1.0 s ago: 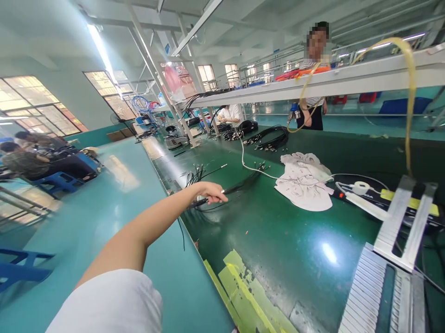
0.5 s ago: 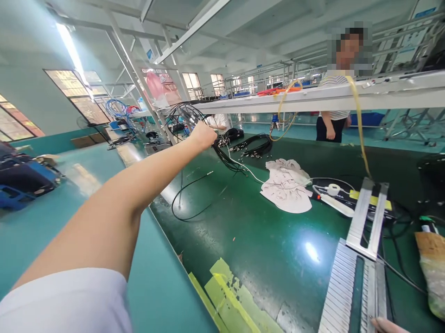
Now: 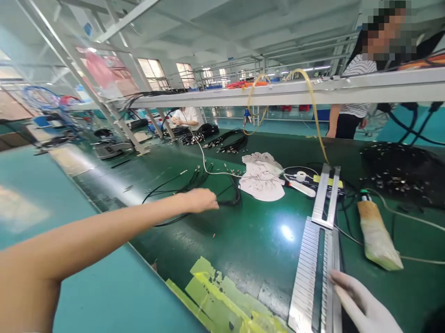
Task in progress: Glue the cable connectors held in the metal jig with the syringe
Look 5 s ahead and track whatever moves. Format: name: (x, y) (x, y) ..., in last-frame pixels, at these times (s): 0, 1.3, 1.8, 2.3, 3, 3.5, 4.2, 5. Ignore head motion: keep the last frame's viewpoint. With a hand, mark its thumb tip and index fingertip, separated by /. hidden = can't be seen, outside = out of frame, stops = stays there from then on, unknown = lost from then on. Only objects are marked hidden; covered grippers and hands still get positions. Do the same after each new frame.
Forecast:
bundle of black cables: (211, 201) (219, 318) (258, 290) (289, 259) (219, 234) (224, 219) (211, 233) (204, 238)
left hand: (220, 203)/(213, 200) (182, 242)/(205, 251) (221, 182)/(221, 192) (236, 156)/(224, 167) (304, 238)/(303, 219) (311, 243)/(308, 231) (311, 242)/(308, 225) (309, 245)/(297, 233)

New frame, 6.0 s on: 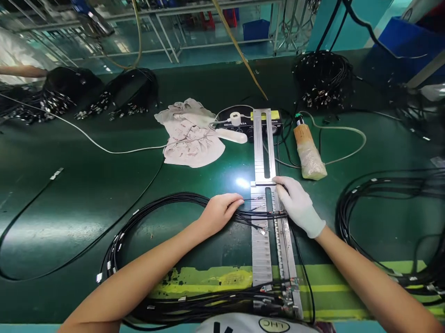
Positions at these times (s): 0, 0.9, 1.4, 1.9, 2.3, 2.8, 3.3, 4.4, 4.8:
bundle of black cables: (113, 252) (158, 216) (168, 212) (166, 214) (158, 226) (160, 220) (169, 213) (174, 212) (154, 227)
left hand: (242, 201)/(245, 204) (255, 192)/(260, 192) (257, 194)/(264, 192) (249, 197)/(260, 192) (256, 210)/(258, 207) (248, 200)/(250, 197) (250, 198)/(261, 196) (250, 199)/(261, 196) (253, 200)/(257, 199)
right hand: (280, 188)/(275, 181) (290, 191)/(285, 180) (289, 191)/(284, 181) (289, 191)/(284, 182) (292, 193)/(285, 184) stops

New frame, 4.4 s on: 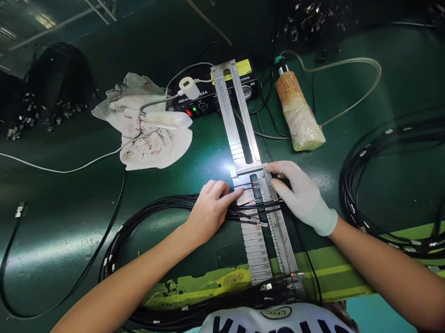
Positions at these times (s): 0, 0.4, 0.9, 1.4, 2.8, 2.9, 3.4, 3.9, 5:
bundle of black cables: (110, 259) (84, 291) outside outside outside outside outside outside outside
single black cable: hidden hidden hidden (227, 222) (183, 201) (181, 201) (166, 202) (134, 202) (127, 201)
left hand: (230, 197)/(244, 189) (234, 198)/(240, 194) (227, 203)/(236, 201) (210, 229)/(215, 227) (166, 204)/(175, 200) (158, 204)/(170, 199) (127, 231)/(128, 225) (95, 249)/(93, 247) (109, 232)/(103, 224)
right hand: (275, 181)/(267, 170) (276, 183)/(268, 173) (283, 191)/(273, 180) (255, 215)/(254, 222) (213, 224)/(217, 183) (203, 214)/(210, 185) (213, 175)/(215, 179) (186, 186)/(188, 182) (179, 199)/(179, 186)

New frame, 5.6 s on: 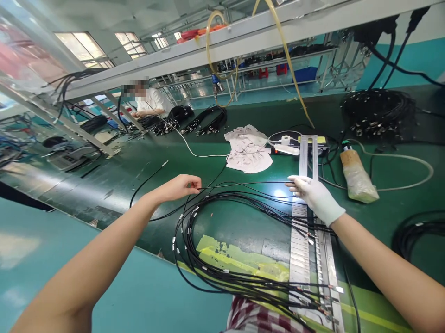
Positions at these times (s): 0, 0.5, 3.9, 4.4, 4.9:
bundle of black cables: (186, 236) (186, 236) (186, 236) (316, 223) (195, 223)
single black cable: (243, 182) (255, 174) hidden hidden hidden
left hand: (202, 191)/(199, 191) (223, 191)/(223, 189) outside (390, 223)/(378, 227) (286, 216)/(293, 213)

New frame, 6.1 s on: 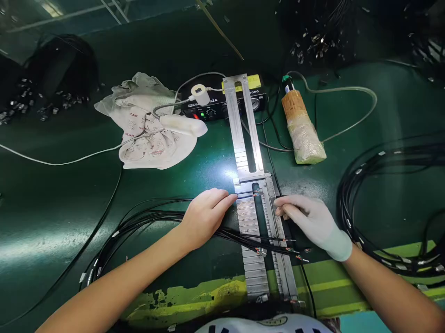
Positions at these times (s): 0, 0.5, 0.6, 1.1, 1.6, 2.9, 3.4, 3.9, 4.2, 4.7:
bundle of black cables: (104, 254) (115, 249) (116, 248) (123, 244) (123, 249) (109, 275) (120, 278) outside (93, 287) (128, 248)
left hand: (228, 205)/(237, 198) (230, 204)/(238, 199) (230, 206)/(239, 199) (232, 204)/(241, 198) (230, 207)/(240, 200) (229, 223)/(232, 219) (213, 233)/(222, 229) (179, 221)/(182, 216) (229, 216)/(235, 207) (236, 213)/(247, 204)
right hand: (284, 206)/(275, 206) (283, 206)/(275, 205) (283, 206)/(274, 205) (282, 205)/(274, 205) (283, 205)/(275, 205) (286, 205)/(277, 204) (293, 199)/(284, 197) (291, 202)/(282, 199) (289, 202)/(281, 198) (287, 201)/(278, 199)

